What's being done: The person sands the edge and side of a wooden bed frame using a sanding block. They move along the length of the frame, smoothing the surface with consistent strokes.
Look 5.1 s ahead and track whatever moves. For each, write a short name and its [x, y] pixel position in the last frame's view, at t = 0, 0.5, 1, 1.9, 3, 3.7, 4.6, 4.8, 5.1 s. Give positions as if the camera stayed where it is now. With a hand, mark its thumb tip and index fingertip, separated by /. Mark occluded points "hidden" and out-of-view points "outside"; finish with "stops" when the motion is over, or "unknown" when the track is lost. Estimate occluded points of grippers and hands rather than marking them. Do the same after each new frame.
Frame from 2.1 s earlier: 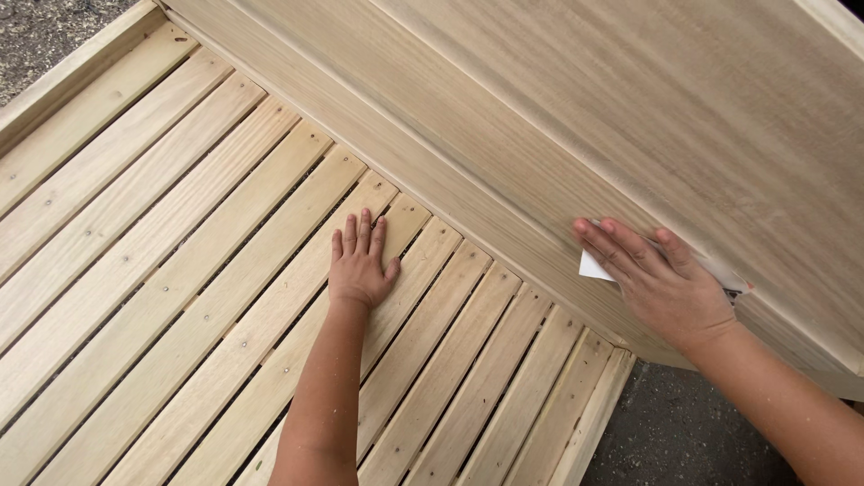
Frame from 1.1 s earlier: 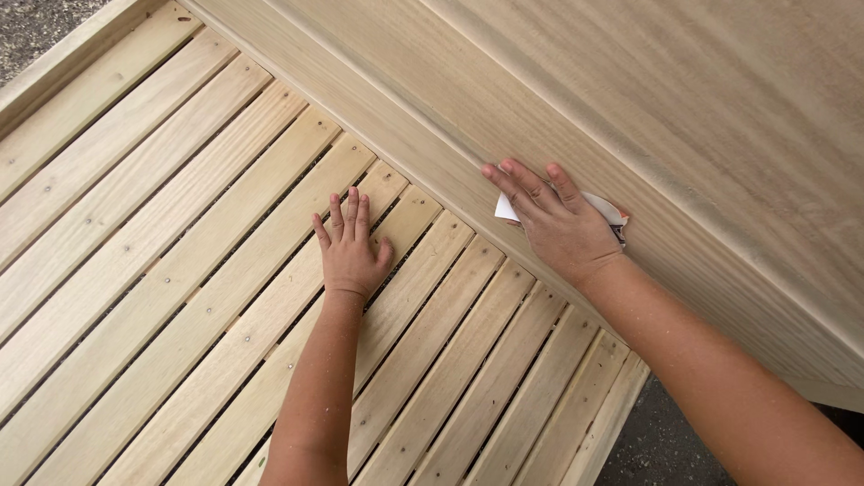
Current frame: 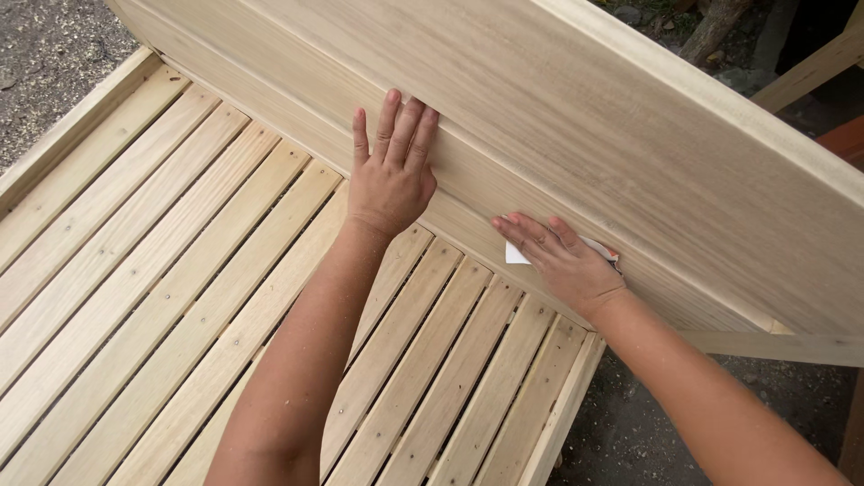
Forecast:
folded white and orange sandpaper: [562, 254] [514, 234] [499, 217] [634, 281] [525, 203] [440, 144] [550, 243] [481, 201] [535, 235]
left hand: [421, 157]/[427, 102] [415, 178]/[427, 105] [417, 172]/[429, 101] [375, 138]/[360, 53] [361, 133]/[343, 35] [358, 123]/[332, 20] [356, 124]/[327, 21] [356, 124]/[329, 21] [352, 120]/[317, 17]
right hand: [540, 255]/[502, 228] [494, 240]/[464, 205] [481, 228]/[450, 192] [602, 279]/[559, 243] [492, 200]/[461, 155] [408, 143]/[375, 98] [518, 256]/[488, 212] [459, 207]/[427, 171] [511, 243]/[473, 204]

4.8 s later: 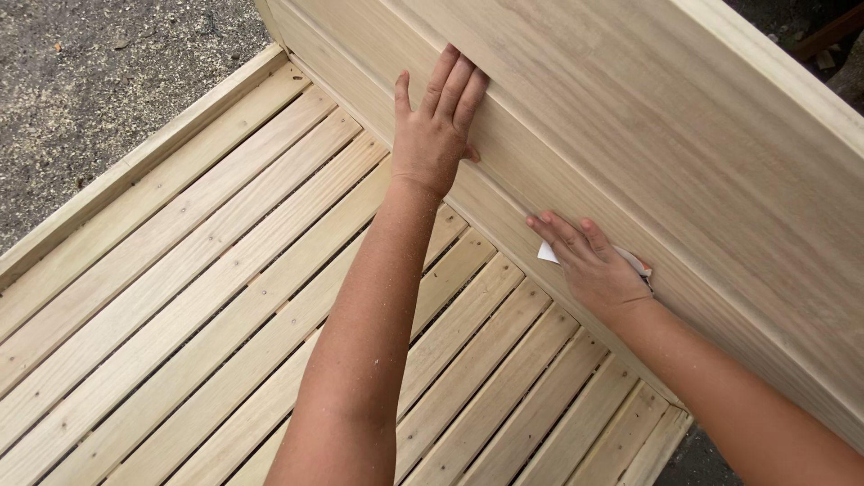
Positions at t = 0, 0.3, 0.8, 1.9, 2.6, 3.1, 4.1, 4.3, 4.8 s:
folded white and orange sandpaper: [595, 263] [652, 312] [572, 236] [532, 198] [588, 257] [688, 321] [718, 344] [707, 336] [611, 238]
left hand: [479, 163]/[486, 63] [476, 159]/[475, 58] [476, 160]/[474, 61] [473, 156]/[468, 66] [461, 158]/[448, 59] [623, 256]/[583, 198] [586, 247]/[595, 194] [584, 247]/[589, 186] [512, 194]/[518, 125]
right hand: [567, 262]/[543, 221] [618, 311]/[588, 266] [551, 239]/[518, 202] [515, 192]/[487, 148] [568, 253]/[541, 213] [663, 320]/[644, 284] [682, 330]/[666, 287] [674, 328]/[658, 280] [595, 231]/[602, 177]

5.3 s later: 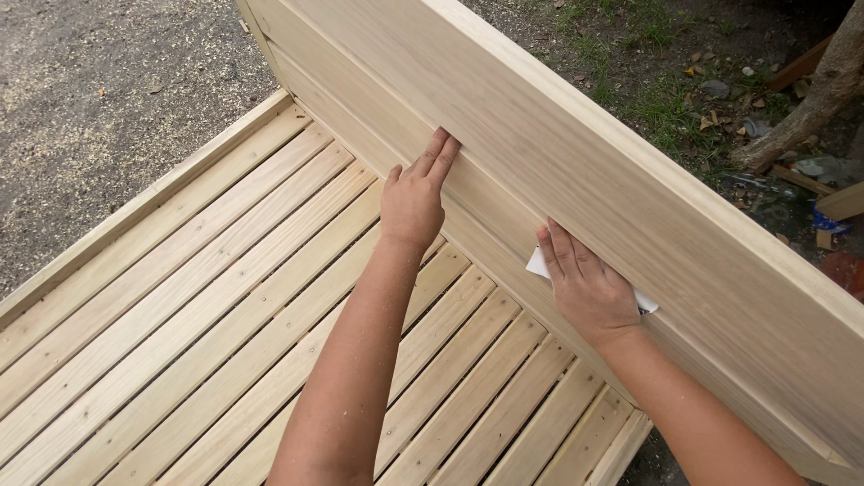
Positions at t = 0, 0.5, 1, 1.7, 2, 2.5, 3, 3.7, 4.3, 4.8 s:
folded white and orange sandpaper: [590, 282] [713, 407] [529, 251] [706, 417] [617, 342] [628, 349] [516, 262] [578, 321] [578, 335] [641, 394]
left hand: [418, 192]/[452, 137] [421, 195]/[456, 134] [424, 192]/[451, 131] [482, 299]/[485, 243] [477, 292]/[484, 238] [424, 245]/[449, 194] [392, 208]/[417, 164] [399, 215]/[412, 164] [462, 262]/[474, 213] [459, 265]/[472, 214]
right hand: [556, 265]/[547, 224] [661, 403]/[636, 351] [512, 251]/[484, 218] [663, 399]/[659, 356] [595, 334]/[588, 298] [597, 333]/[608, 315] [479, 243]/[480, 216] [547, 302]/[536, 270] [549, 325]/[532, 293] [604, 378]/[585, 343]

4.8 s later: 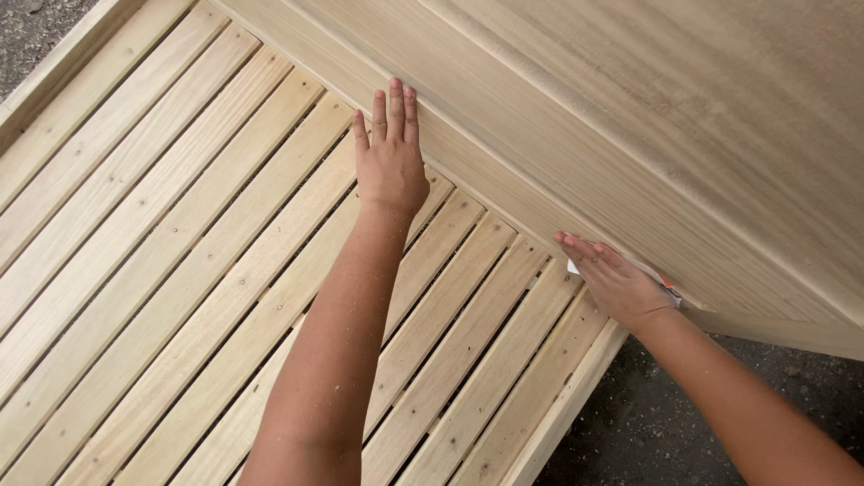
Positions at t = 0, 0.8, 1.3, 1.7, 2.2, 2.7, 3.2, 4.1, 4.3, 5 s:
folded white and orange sandpaper: [624, 281] [574, 244] [664, 318] [650, 302] [592, 268] [611, 283] [571, 254] [676, 340] [608, 292] [605, 290]
left hand: [403, 155]/[409, 84] [403, 161]/[405, 86] [483, 206]/[493, 152] [484, 199]/[492, 150] [472, 200]/[485, 149] [475, 195]/[490, 148] [482, 192]/[492, 148] [477, 197]/[494, 151] stops
right hand: [583, 270]/[559, 233] [543, 238]/[520, 205] [630, 306]/[602, 270] [614, 292]/[591, 261] [560, 267]/[541, 229] [584, 282]/[566, 245] [542, 248]/[527, 217] [641, 331]/[617, 296] [569, 281]/[563, 246] [581, 287]/[565, 255]

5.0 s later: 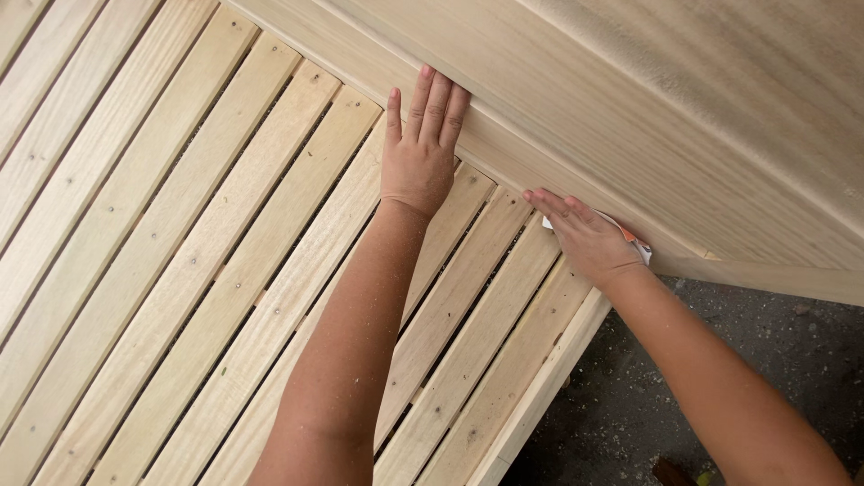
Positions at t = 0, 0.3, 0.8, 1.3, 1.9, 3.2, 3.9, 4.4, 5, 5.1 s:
folded white and orange sandpaper: [597, 236] [597, 234] [634, 257] [633, 246] [552, 189] [603, 227] [498, 159] [522, 162] [533, 151] [482, 102]
left hand: [439, 138]/[463, 79] [447, 137]/[468, 79] [448, 141]/[465, 83] [325, 69]/outside [300, 51]/outside [344, 89]/outside [322, 63]/outside [337, 47]/outside [309, 101]/[281, 20] [308, 124]/[269, 80]
right hand: [570, 235]/[552, 200] [561, 229]/[535, 193] [590, 249]/[562, 213] [586, 243]/[561, 204] [516, 187]/[486, 152] [565, 224]/[541, 185] [471, 157]/[447, 121] [496, 165]/[464, 128] [503, 155]/[475, 121] [458, 117]/[428, 82]

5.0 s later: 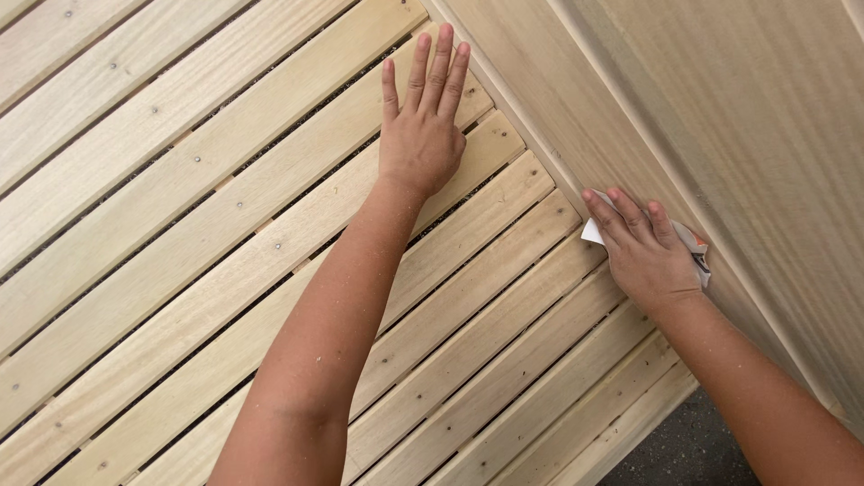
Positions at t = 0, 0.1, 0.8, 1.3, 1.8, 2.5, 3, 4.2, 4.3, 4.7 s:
folded white and orange sandpaper: [648, 246] [615, 182] [568, 129] [561, 92] [578, 112] [557, 68] [590, 107] [540, 83] [553, 102] [583, 134]
left hand: [447, 122]/[466, 37] [433, 142]/[410, 82] [424, 147]/[410, 82] [423, 152]/[411, 87] [423, 151]/[412, 85] [422, 155]/[412, 87] [424, 157]/[417, 89] stops
right hand: [613, 236]/[595, 194] [582, 185]/[566, 142] [546, 154]/[530, 110] [539, 119]/[512, 68] [547, 125]/[520, 72] [531, 80]/[504, 27] [548, 116]/[525, 74] [519, 96]/[491, 51] [529, 113]/[499, 68] [550, 144]/[526, 91]

